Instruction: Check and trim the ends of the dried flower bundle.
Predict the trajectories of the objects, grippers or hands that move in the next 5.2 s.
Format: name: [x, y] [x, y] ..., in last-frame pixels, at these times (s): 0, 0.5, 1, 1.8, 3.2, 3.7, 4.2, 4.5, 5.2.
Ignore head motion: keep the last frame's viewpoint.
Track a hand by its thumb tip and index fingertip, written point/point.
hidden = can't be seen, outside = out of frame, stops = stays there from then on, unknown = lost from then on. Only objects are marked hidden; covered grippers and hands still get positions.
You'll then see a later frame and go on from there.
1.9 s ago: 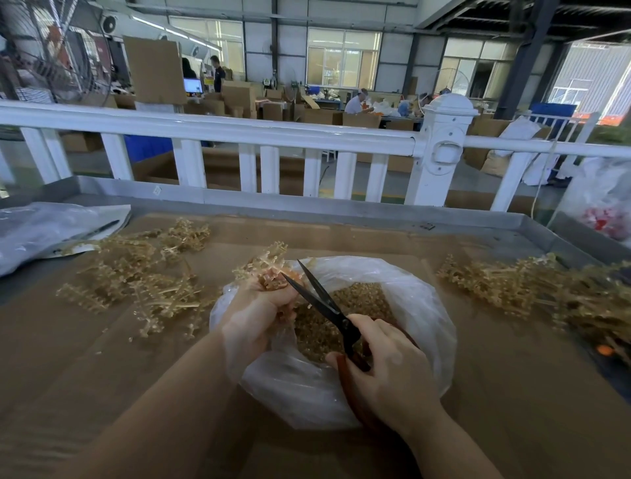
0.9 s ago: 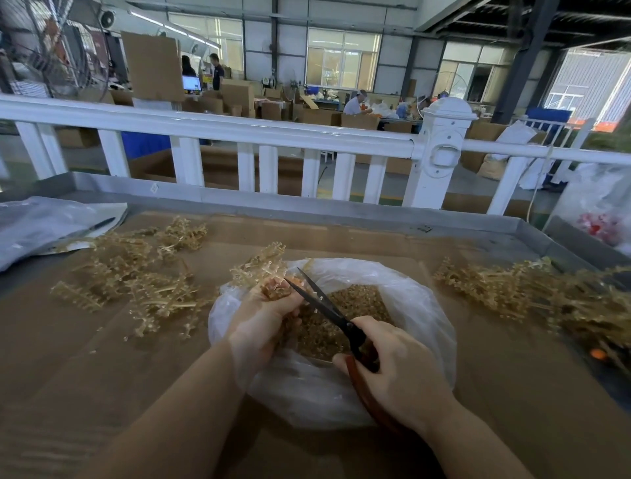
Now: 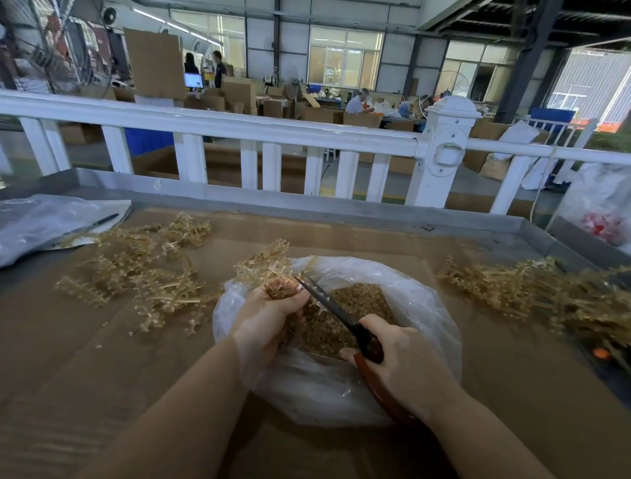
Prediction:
golden dried flower sprig: [289, 290] [289, 290] [291, 290] [294, 299] [307, 317] [310, 318] [310, 320] [313, 319] [291, 295]
left hand: [310, 297]/[302, 297] [311, 300]/[304, 295] [313, 305]/[308, 298] [310, 299]/[312, 298] [320, 318]/[326, 316] [321, 322]/[325, 324] [322, 322]/[325, 321] [326, 324]/[328, 327] [314, 317]/[312, 292]
right hand: [337, 350]/[354, 340] [337, 349]/[352, 340] [332, 350]/[355, 344] [334, 348]/[348, 338] [331, 341]/[348, 331] [329, 339]/[347, 331] [328, 339]/[349, 335] [329, 335]/[347, 330] [333, 335]/[349, 329]

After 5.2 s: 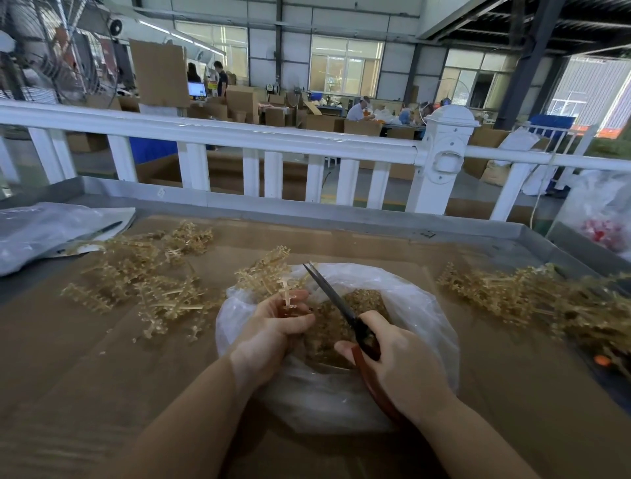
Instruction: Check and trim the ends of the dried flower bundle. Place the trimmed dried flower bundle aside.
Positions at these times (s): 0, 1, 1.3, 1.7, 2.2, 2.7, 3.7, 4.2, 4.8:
black scissors with red handles: [360, 329] [361, 331] [360, 332] [361, 333] [360, 334] [360, 336] [359, 337] [358, 340] [358, 342]
golden dried flower sprig: [292, 301] [300, 254] [297, 255] [301, 258] [300, 261] [301, 265] [302, 269] [298, 271] [298, 273]
left hand: [315, 324]/[313, 298] [304, 285]/[280, 282] [298, 284]/[280, 279] [303, 291]/[284, 284] [304, 294]/[285, 288] [303, 296]/[285, 289] [300, 292]/[294, 287] [294, 292]/[287, 291] [292, 289]/[297, 290]
right hand: [334, 341]/[350, 336] [340, 353]/[350, 340] [340, 356]/[350, 340] [337, 354]/[351, 341] [337, 353]/[356, 349] [337, 355]/[353, 348] [336, 358]/[350, 342] stops

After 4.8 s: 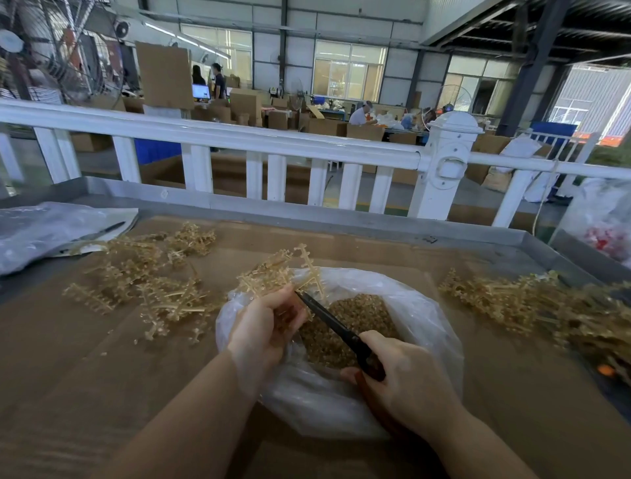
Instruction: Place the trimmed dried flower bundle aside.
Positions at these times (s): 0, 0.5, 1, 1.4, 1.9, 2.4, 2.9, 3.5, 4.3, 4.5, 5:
golden dried flower sprig: [301, 277] [299, 285] [298, 288] [300, 293] [298, 293] [298, 293] [300, 292] [298, 296] [301, 298] [296, 303] [287, 311]
left hand: [295, 292]/[300, 294] [294, 291]/[294, 295] [294, 301]/[292, 297] [301, 305]/[298, 301] [294, 300]/[287, 295] [294, 301]/[286, 298] [295, 302]/[288, 299] [301, 310]/[296, 306] [301, 303]/[299, 301] [299, 303]/[297, 299] [299, 305]/[303, 303]
right hand: [341, 368]/[351, 351] [341, 370]/[347, 347] [341, 370]/[350, 349] [340, 367]/[348, 339] [339, 368]/[349, 338] [339, 371]/[348, 345] [340, 372]/[355, 357] [337, 366]/[349, 341] [335, 367]/[349, 347] [334, 369]/[345, 341] [326, 363]/[341, 343]

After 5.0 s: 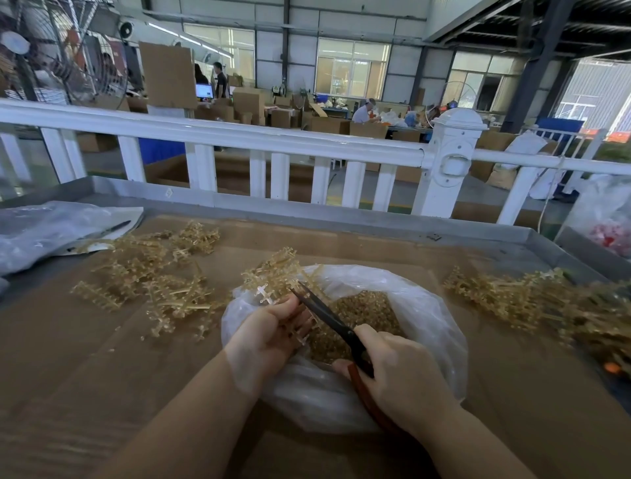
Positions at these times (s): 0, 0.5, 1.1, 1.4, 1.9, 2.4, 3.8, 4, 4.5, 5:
black scissors with red handles: [354, 342] [351, 337] [351, 336] [350, 335] [348, 335] [348, 335] [365, 327] [363, 329] [356, 339] [359, 335]
golden dried flower sprig: [291, 308] [295, 315] [297, 318] [297, 318] [297, 319] [301, 320] [311, 302] [297, 283] [281, 258] [307, 272]
left hand: [303, 303]/[307, 301] [307, 304]/[312, 299] [310, 305]/[310, 305] [309, 305]/[308, 304] [309, 305]/[310, 304] [311, 308]/[311, 306] [310, 296]/[307, 289] [300, 292]/[295, 272] [286, 273]/[283, 264] [305, 297]/[305, 286]
right hand: [330, 360]/[345, 340] [326, 350]/[344, 335] [326, 350]/[344, 333] [326, 351]/[344, 333] [328, 345]/[343, 332] [329, 344]/[343, 333] [341, 345]/[355, 333] [340, 349]/[353, 336] [337, 359]/[344, 331] [338, 354]/[348, 335]

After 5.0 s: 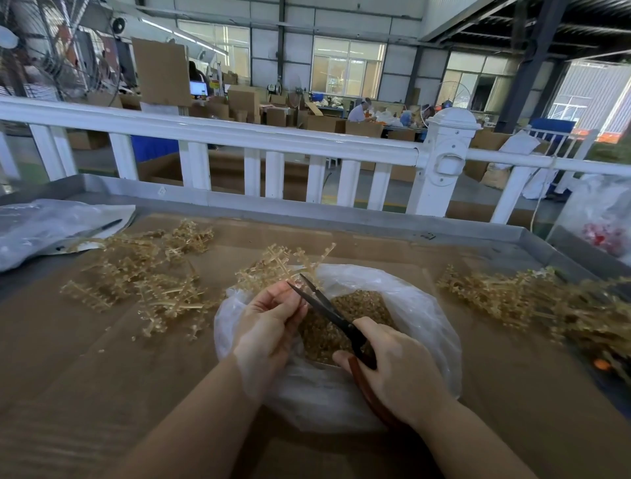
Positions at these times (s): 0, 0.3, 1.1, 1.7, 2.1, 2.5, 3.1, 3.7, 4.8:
golden dried flower sprig: [301, 271] [304, 273] [306, 277] [310, 278] [310, 277] [312, 279] [310, 276] [306, 276] [307, 282]
left hand: [299, 296]/[299, 285] [301, 298]/[300, 289] [301, 300]/[298, 292] [309, 304]/[307, 301] [307, 303]/[306, 300] [301, 296]/[298, 294] [293, 287]/[292, 290] [285, 283]/[284, 289] [291, 294]/[291, 293]

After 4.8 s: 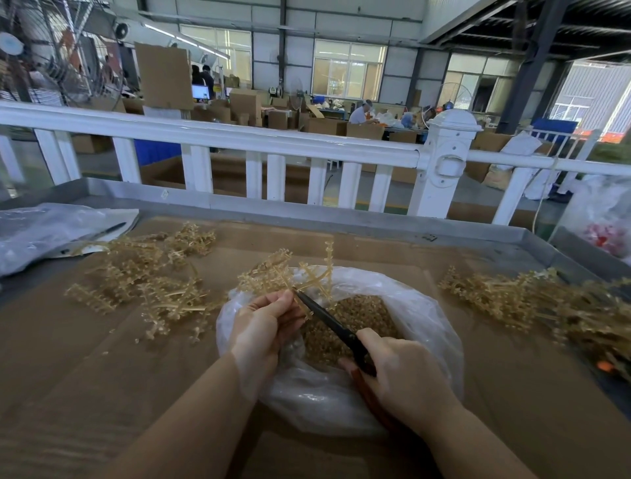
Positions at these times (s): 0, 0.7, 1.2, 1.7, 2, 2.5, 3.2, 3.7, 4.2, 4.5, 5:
black scissors with red handles: [356, 345] [361, 334] [349, 336] [344, 335] [345, 337] [346, 336] [345, 340] [344, 339] [344, 332] stops
golden dried flower sprig: [309, 283] [307, 290] [309, 290] [305, 287] [304, 295] [311, 289] [312, 293] [315, 295] stops
left hand: [293, 296]/[293, 295] [296, 299]/[295, 293] [302, 303]/[302, 300] [302, 304]/[300, 303] [304, 309]/[306, 306] [311, 315]/[308, 309] [302, 314]/[298, 307] [304, 316]/[306, 309] [313, 314]/[311, 307] [313, 315]/[303, 311] [317, 319]/[313, 315]
right hand: [336, 358]/[346, 342] [335, 351]/[353, 342] [327, 355]/[342, 341] [319, 350]/[338, 339] [320, 354]/[340, 343] [321, 351]/[337, 341] [322, 357]/[336, 339] [324, 359]/[336, 334] [320, 348]/[335, 333] [324, 342]/[337, 333] [323, 346]/[341, 341]

